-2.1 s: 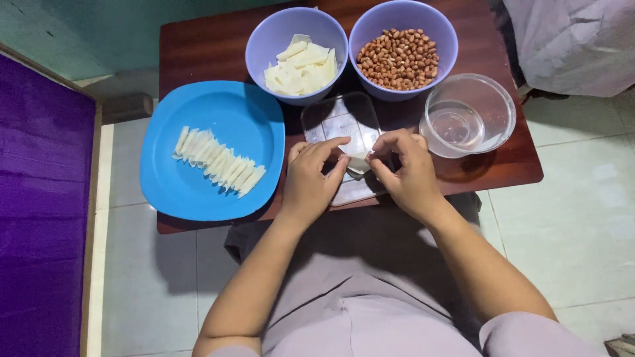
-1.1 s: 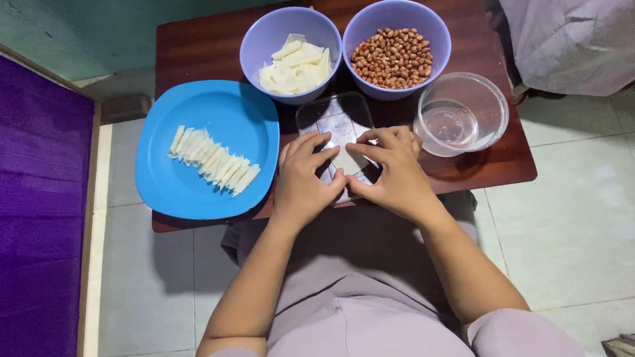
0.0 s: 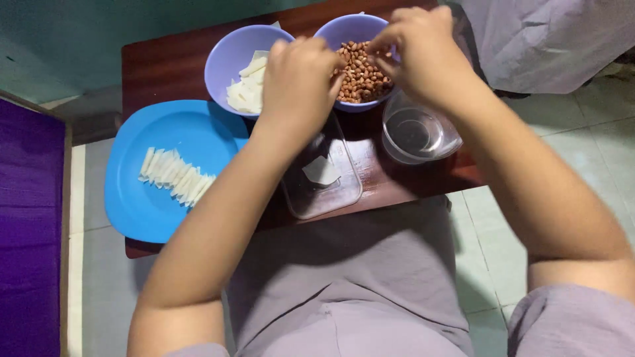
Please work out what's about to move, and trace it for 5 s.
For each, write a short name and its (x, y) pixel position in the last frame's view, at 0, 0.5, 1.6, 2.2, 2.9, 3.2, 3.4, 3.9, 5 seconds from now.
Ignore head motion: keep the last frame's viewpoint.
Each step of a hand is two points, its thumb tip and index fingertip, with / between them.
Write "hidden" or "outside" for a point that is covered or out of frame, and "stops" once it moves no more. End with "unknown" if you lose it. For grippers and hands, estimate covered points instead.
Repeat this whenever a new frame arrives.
small white pastry wrapper: (320, 171) (320, 171) (319, 171) (319, 175) (316, 177) (317, 178) (317, 182) (320, 179) (316, 184)
left hand: (340, 76)/(342, 68) (339, 43)/(344, 56) (312, 184)/(315, 176) (316, 192)/(314, 192) (311, 192)/(312, 193) (311, 190)/(311, 192) (312, 192)/(311, 192) stops
right hand: (366, 60)/(366, 58) (361, 56)/(359, 60) (321, 178)/(319, 169) (319, 190)/(315, 183) (319, 199)/(315, 188) (321, 193)/(318, 188) (321, 192)/(318, 188) (322, 191)/(318, 189) (320, 192)/(323, 189)

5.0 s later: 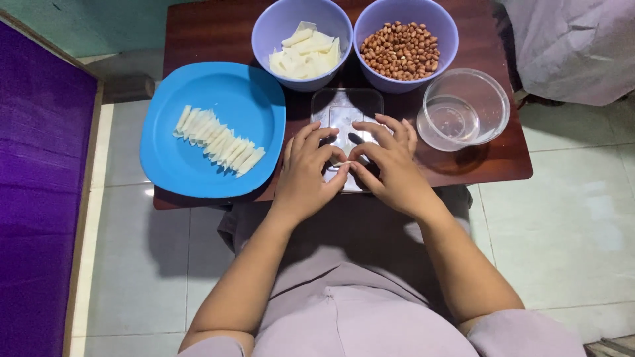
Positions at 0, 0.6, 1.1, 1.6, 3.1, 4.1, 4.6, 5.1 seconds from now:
small white pastry wrapper: (343, 162) (343, 161) (341, 160) (339, 160) (345, 155) (356, 154) stops
right hand: (351, 167)/(354, 164) (350, 167)/(352, 163) (349, 163)/(350, 159) (349, 163)/(350, 158) (351, 158)/(349, 153) (428, 129)/(447, 135) (446, 115)/(465, 117) (369, 158)/(354, 146)

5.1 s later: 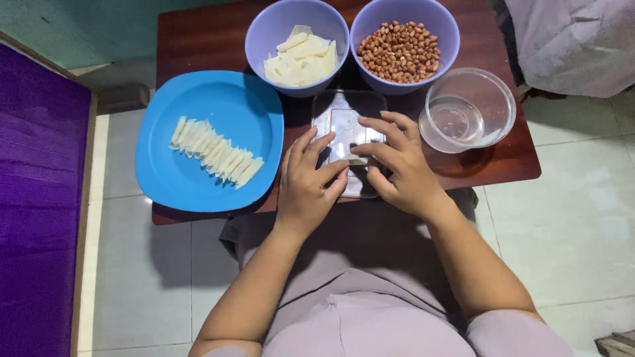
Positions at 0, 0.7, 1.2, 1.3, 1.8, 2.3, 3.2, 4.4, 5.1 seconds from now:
right hand: (371, 164)/(355, 153) (362, 173)/(349, 163) (362, 166)/(357, 160) (361, 166)/(355, 159) (352, 168)/(354, 160) stops

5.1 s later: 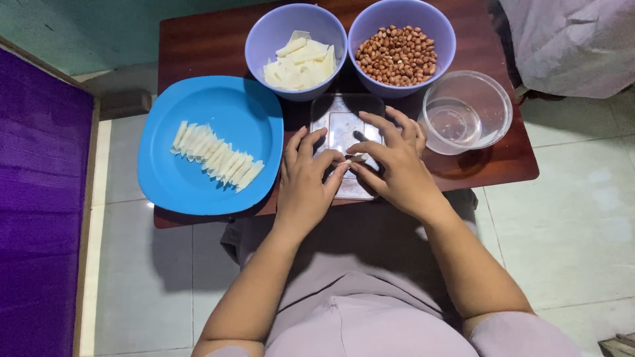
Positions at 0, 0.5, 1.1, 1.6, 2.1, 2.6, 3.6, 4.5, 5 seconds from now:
small white pastry wrapper: (349, 160) (344, 162) (341, 168) (340, 166) (344, 166) (346, 168) (249, 183) (249, 175) (249, 175)
left hand: (346, 167)/(340, 164) (349, 171)/(341, 162) (351, 171)/(342, 170) (348, 168)/(342, 167) (353, 175)/(348, 161) (348, 171)/(346, 164) (247, 191)/(245, 181) (233, 177)/(224, 168) (281, 80)/(276, 73)
right hand: (352, 167)/(352, 156) (352, 167)/(354, 161) (353, 170)/(354, 163) (353, 169)/(353, 163) (354, 168)/(354, 162) (353, 171)/(356, 165) (255, 186)/(257, 179) (268, 158)/(261, 148) (292, 85)/(313, 83)

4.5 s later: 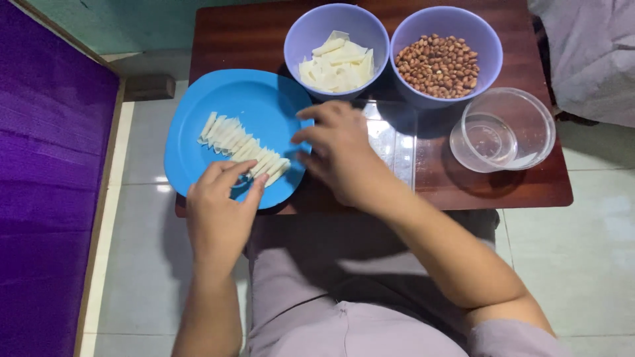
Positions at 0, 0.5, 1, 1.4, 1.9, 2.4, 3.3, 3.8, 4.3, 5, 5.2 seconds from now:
small white pastry wrapper: hidden hidden hidden hidden hidden hidden (353, 44) (392, 137) (394, 137) stops
left hand: (264, 174)/(255, 164) (317, 80)/(312, 72) (310, 72)/(320, 64) (319, 52)/(328, 10) (336, 89)/(329, 81) (327, 82)/(327, 76) (353, 48)/(348, 15) (391, 135)/(390, 104) (386, 138)/(390, 110) (375, 140)/(385, 126) (394, 148)/(389, 125)
right hand: (300, 158)/(295, 148) (327, 85)/(348, 85) (344, 67)/(337, 56) (352, 41)/outside (380, 55)/(345, 3) (351, 76)/(345, 81) (347, 84)/(362, 26) (390, 151)/(393, 125) (407, 144)/(401, 116) (409, 144)/(421, 111) (403, 149)/(418, 115)

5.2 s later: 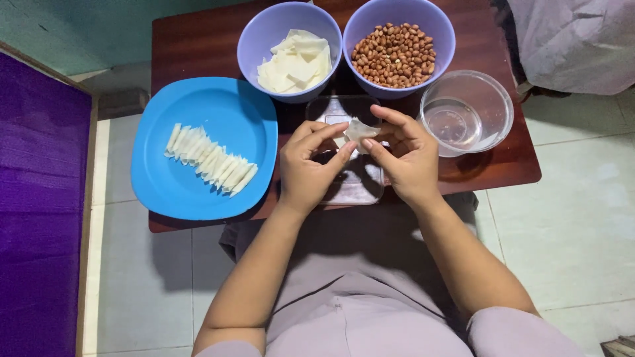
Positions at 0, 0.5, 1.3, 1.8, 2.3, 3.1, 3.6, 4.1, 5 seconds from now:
small white pastry wrapper: (359, 133) (359, 145) (290, 50) (329, 127) (343, 164) (351, 168) stops
left hand: (353, 143)/(345, 121) (352, 141)/(349, 133) (277, 34)/(277, 41) (300, 121)/(305, 112) (334, 192)/(339, 168) (346, 174)/(349, 151) (374, 65)/(373, 56) (371, 57)/(376, 62) (350, 180)/(349, 173)
right hand: (365, 143)/(375, 107) (368, 137)/(368, 128) (300, 46)/(281, 34) (339, 122)/(326, 95) (365, 178)/(350, 162) (395, 156)/(390, 142) (394, 76)/(401, 82) (391, 71)/(400, 75) (366, 157)/(365, 154)

